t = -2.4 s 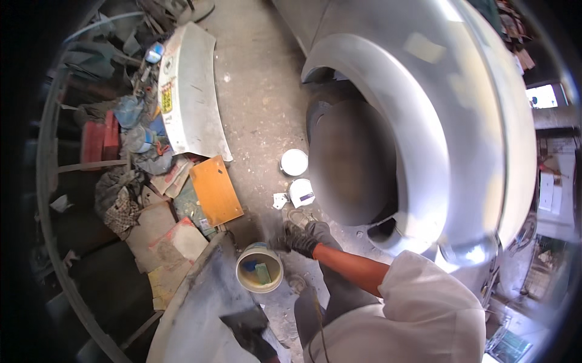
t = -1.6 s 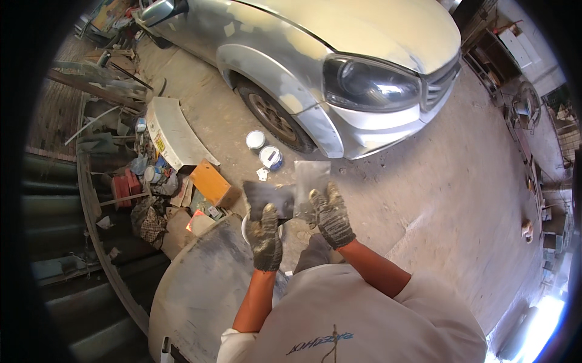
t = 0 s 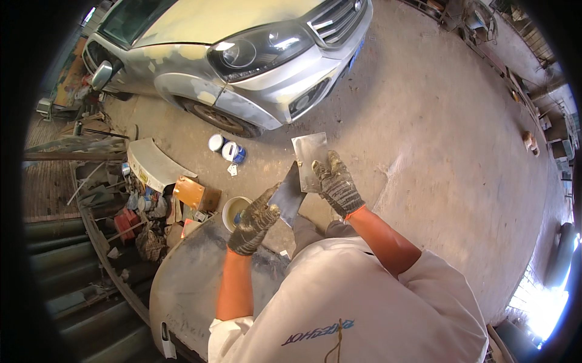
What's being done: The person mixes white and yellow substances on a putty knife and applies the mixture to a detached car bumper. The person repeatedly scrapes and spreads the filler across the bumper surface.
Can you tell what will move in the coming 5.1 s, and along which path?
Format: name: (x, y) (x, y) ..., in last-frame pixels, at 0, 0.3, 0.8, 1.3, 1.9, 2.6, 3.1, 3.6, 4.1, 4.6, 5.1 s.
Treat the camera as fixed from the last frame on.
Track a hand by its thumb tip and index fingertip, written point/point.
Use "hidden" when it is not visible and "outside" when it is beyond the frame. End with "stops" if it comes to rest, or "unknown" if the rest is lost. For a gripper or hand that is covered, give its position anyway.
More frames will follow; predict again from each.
dark steel putty scraper: (288, 193) (281, 196) (282, 183) (290, 162) (291, 188) (303, 192) (312, 217) (310, 230) (290, 181) (310, 198) (314, 205)
putty-stained steel scraper: (311, 162) (303, 159) (310, 162) (297, 185) (295, 160) (309, 150) (305, 171) (304, 164) (332, 164) (324, 157) (320, 151)
left hand: (274, 211)/(274, 194) (271, 203)/(273, 191) (263, 187)/(268, 178) (265, 176)/(273, 166) (282, 187)/(287, 179) (305, 199)/(304, 174) (311, 208)/(317, 194) (316, 207)/(318, 193) (292, 178)/(286, 166) (318, 195)/(314, 170) (315, 191)/(317, 179)
right hand: (311, 169)/(316, 156) (303, 173)/(309, 156) (299, 191)/(303, 172) (307, 181)/(311, 160) (307, 167)/(310, 149) (310, 168)/(318, 146) (311, 184)/(316, 171) (319, 171)/(326, 146) (334, 167)/(338, 163) (321, 170)/(333, 154) (326, 164)/(328, 152)

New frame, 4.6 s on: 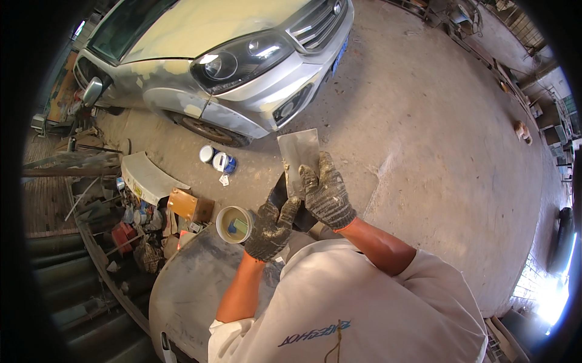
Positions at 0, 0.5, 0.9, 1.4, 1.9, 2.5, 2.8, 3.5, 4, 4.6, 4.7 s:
dark steel putty scraper: (289, 203) (296, 210) (303, 155) (281, 153) (264, 152) (271, 173) (261, 176) (255, 168) (243, 167) (237, 170) (235, 168)
putty-stained steel scraper: (301, 162) (297, 157) (329, 149) (281, 147) (310, 132) (323, 150) (339, 141) (303, 157) (288, 176) (272, 166) (266, 169)
left hand: (296, 200)/(292, 176) (294, 197)/(297, 184) (281, 143)/(313, 135) (269, 145)/(272, 127) (261, 143)/(278, 137) (245, 169)/(268, 158) (232, 175)/(243, 159) (262, 174)/(262, 164) (253, 175)/(252, 165) (251, 174)/(248, 164) (247, 175)/(245, 166)
right hand: (298, 176)/(310, 159) (303, 169)/(306, 157) (333, 156)/(326, 148) (292, 155)/(302, 141) (305, 138)/(309, 125) (319, 158)/(325, 148) (338, 149)/(347, 140) (290, 166)/(298, 151) (274, 189)/(267, 173) (262, 174)/(259, 149) (258, 183)/(252, 163)

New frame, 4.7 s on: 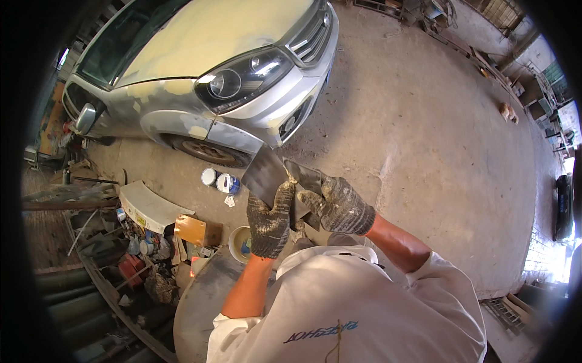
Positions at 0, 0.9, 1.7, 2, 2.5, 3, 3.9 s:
dark steel putty scraper: (273, 181) (299, 176) (268, 179) (210, 194) (158, 215) (140, 202) (121, 168)
putty-stained steel scraper: (309, 179) (340, 182) (305, 192) (235, 190) (168, 197) (134, 185) (124, 155)
left hand: (287, 187)/(283, 179) (309, 183)/(304, 173) (284, 189)/(279, 179) (219, 201)/(219, 195) (161, 217)/(156, 212) (148, 200)/(142, 198) (123, 166)/(125, 167)
right hand: (304, 193)/(295, 175) (331, 189)/(332, 166) (299, 207)/(294, 192) (245, 217)/(229, 190) (174, 210)/(168, 198) (143, 195)/(132, 190) (126, 157)/(124, 156)

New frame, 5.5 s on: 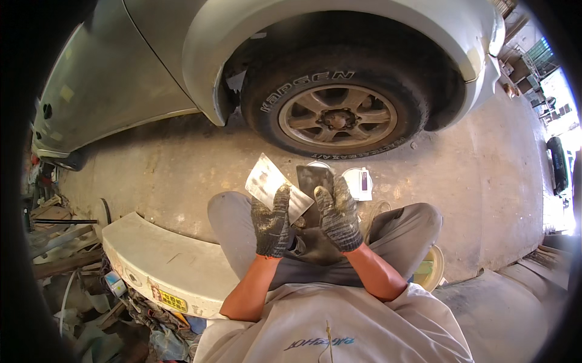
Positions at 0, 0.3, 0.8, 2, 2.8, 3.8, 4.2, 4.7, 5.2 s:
dark steel putty scraper: (276, 188) (282, 198) (286, 205) (272, 210) (253, 208) (273, 218) (270, 222) (269, 220) (276, 223)
putty-stained steel scraper: (315, 192) (323, 226) (321, 233) (313, 221) (300, 196) (311, 206) (310, 212) (303, 214) (304, 214)
left hand: (286, 189)/(279, 182) (292, 207)/(288, 194) (298, 220)/(290, 202) (277, 229)/(271, 214) (250, 209)/(255, 208) (283, 222)/(273, 211) (284, 228)/(275, 220) (284, 230)/(275, 222) (284, 226)/(277, 216)
right hand: (318, 189)/(321, 174) (321, 228)/(315, 211) (323, 244)/(313, 231) (319, 224)/(318, 210) (308, 202)/(303, 185) (301, 224)/(292, 214) (299, 227)/(293, 217) (310, 233)/(297, 227) (302, 219)/(301, 207)

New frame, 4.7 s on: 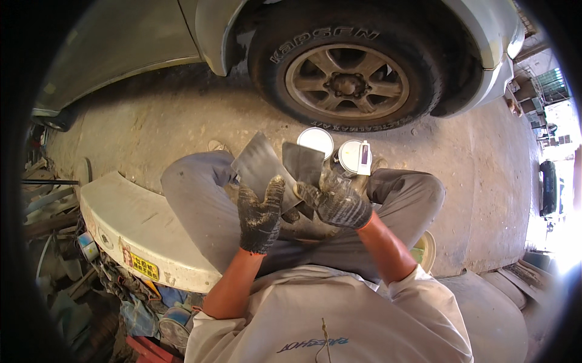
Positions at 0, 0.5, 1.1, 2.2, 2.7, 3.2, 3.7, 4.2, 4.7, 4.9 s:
dark steel putty scraper: (266, 172) (272, 176) (262, 170) (295, 176) (275, 164) (291, 171) (296, 180) (316, 197) (279, 188) (278, 184)
putty-stained steel scraper: (305, 169) (306, 169) (302, 185) (320, 197) (308, 180) (317, 169) (317, 165) (320, 157) (333, 152) (325, 157)
left hand: (282, 184)/(272, 175) (282, 180)/(275, 169) (273, 176)/(259, 162) (300, 193)/(287, 169) (301, 193)/(291, 171) (309, 192)/(295, 171) (303, 191)/(291, 176) (312, 203)/(308, 188) (286, 199)/(283, 193) (287, 188)/(275, 176)
right hand: (310, 192)/(296, 183) (303, 175)/(304, 161) (302, 189)/(296, 174) (330, 173)/(317, 161) (321, 158)/(314, 147) (347, 143)/(316, 143) (336, 147)/(318, 144) (350, 133)/(341, 149) (338, 144)/(333, 133) (325, 169)/(327, 153)

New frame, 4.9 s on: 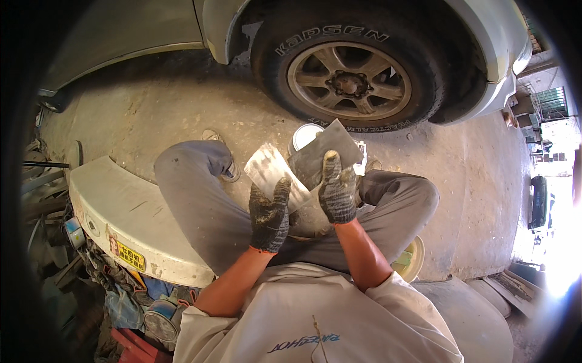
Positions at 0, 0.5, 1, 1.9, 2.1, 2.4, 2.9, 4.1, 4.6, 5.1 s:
dark steel putty scraper: (276, 178) (269, 169) (238, 154) (286, 173) (273, 167) (262, 156) (259, 201) (237, 142) (281, 220) (267, 113)
putty-stained steel scraper: (325, 154) (310, 168) (305, 182) (312, 221) (314, 194) (311, 177) (304, 163) (307, 170) (323, 131) (316, 161)
left hand: (284, 183)/(272, 170) (280, 179)/(269, 170) (241, 161)/(243, 166) (282, 190)/(285, 191) (276, 180)/(274, 171) (268, 170)/(259, 157) (258, 182)/(264, 178) (224, 142)/(229, 136) (275, 221)/(280, 207) (259, 106)/(261, 97)
right hand: (323, 166)/(326, 150) (305, 176)/(304, 165) (304, 183)/(304, 168) (302, 211)/(292, 194) (312, 185)/(307, 175) (317, 177)/(322, 164) (316, 158)/(317, 150) (316, 173)/(312, 157) (322, 146)/(322, 129) (334, 166)/(332, 156)

